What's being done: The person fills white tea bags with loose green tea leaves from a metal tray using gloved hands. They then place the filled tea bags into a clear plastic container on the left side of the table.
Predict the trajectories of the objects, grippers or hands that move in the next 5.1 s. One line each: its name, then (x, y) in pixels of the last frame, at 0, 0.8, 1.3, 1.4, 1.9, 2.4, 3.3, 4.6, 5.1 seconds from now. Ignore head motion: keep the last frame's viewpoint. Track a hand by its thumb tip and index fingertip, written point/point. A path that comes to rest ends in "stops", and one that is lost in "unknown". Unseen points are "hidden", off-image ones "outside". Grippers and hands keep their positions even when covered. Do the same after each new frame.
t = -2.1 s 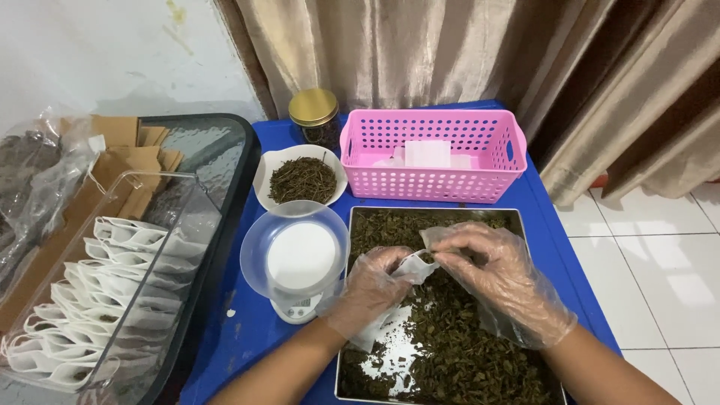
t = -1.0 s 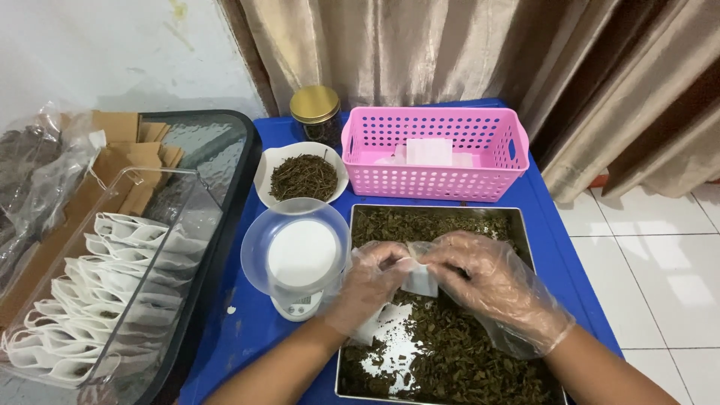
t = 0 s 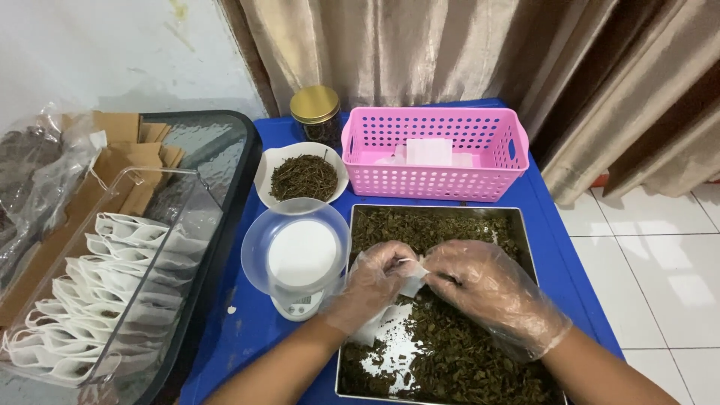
white tea bag: (412, 278) (413, 277) (416, 263) (417, 262) (421, 265) (340, 231) (295, 236) stops
left hand: (419, 267)/(416, 272) (432, 290)/(424, 282) (432, 276)/(418, 259) (429, 270)/(416, 254) (426, 284)/(426, 246) (435, 314)/(434, 297) (430, 296)/(425, 291) (412, 292)/(428, 289) (372, 272)/(366, 238)
right hand: (425, 276)/(418, 272) (430, 278)/(423, 272) (448, 245)/(447, 227) (443, 250)/(439, 238) (431, 264)/(422, 259) (334, 225)/(338, 231) (425, 296)/(406, 265) (426, 268)/(407, 249) (429, 267)/(414, 254)

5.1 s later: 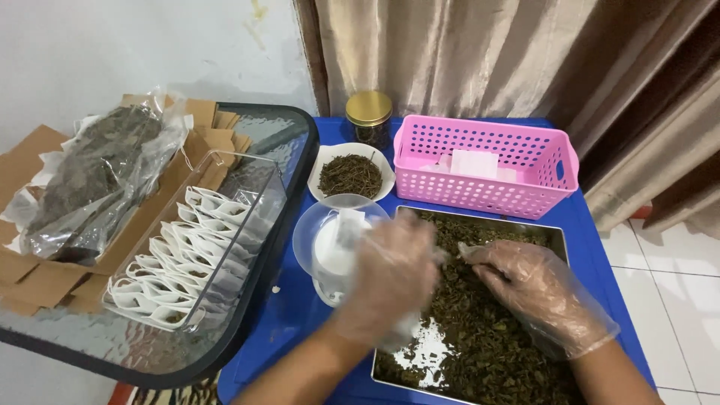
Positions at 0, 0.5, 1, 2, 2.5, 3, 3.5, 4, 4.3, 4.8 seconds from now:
white tea bag: (350, 228) (358, 222) (365, 218) (449, 267) (456, 275) (457, 276) (465, 263) (459, 267) (459, 275) (413, 249)
left hand: (424, 269)/(422, 237) (366, 234)/(343, 229) (377, 224)/(364, 215) (457, 288)/(468, 257) (457, 299)/(470, 276) (451, 301)/(470, 275) (462, 283)/(464, 269) (470, 284)/(460, 265) (468, 297)/(467, 270) (457, 312)/(470, 301)
right hand: (478, 271)/(465, 257) (476, 268)/(470, 263) (474, 306)/(461, 269) (498, 298)/(489, 297) (490, 271)/(478, 259) (484, 280)/(469, 270) (481, 273)/(473, 263) (480, 274)/(481, 268) (480, 272)/(476, 268) (436, 238)/(431, 239)

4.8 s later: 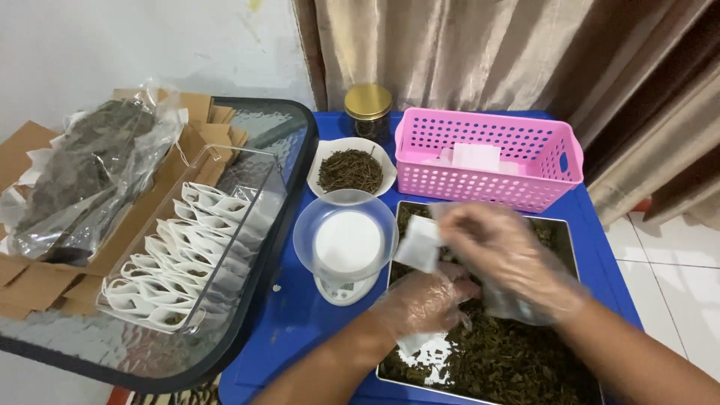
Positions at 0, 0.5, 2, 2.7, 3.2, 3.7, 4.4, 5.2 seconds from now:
white tea bag: (419, 244) (343, 230) (343, 230) (343, 230) (343, 230) (355, 219) (375, 201) (457, 261)
left hand: (463, 307)/(476, 296) (466, 303)/(476, 300) (454, 287)/(475, 284) (456, 289)/(474, 285) (455, 300)/(465, 302) (448, 293)/(452, 290) (460, 295)/(462, 286) (460, 267)/(468, 250)
right hand: (444, 232)/(439, 234) (427, 233)/(417, 212) (469, 288)/(466, 284) (489, 274)/(457, 259) (406, 246)/(394, 238) (330, 230)/(346, 233) (379, 214)/(363, 189) (473, 271)/(464, 251)

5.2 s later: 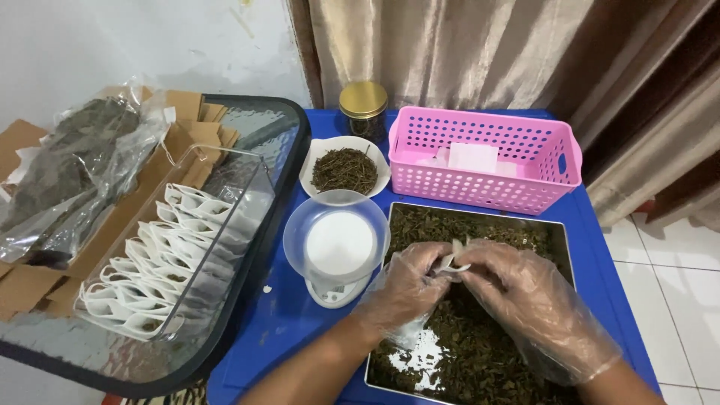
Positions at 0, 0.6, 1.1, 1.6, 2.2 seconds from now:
white tea bag: (448, 268) (438, 252) (438, 259) (448, 272) (449, 272)
left hand: (451, 273)/(460, 255) (438, 262)/(447, 239) (433, 273)/(450, 257) (442, 281)/(459, 264) (441, 281)/(461, 260)
right hand: (463, 279)/(453, 258) (453, 315)/(444, 294) (460, 298)/(454, 295) (472, 267)/(470, 251) (475, 269)/(466, 250)

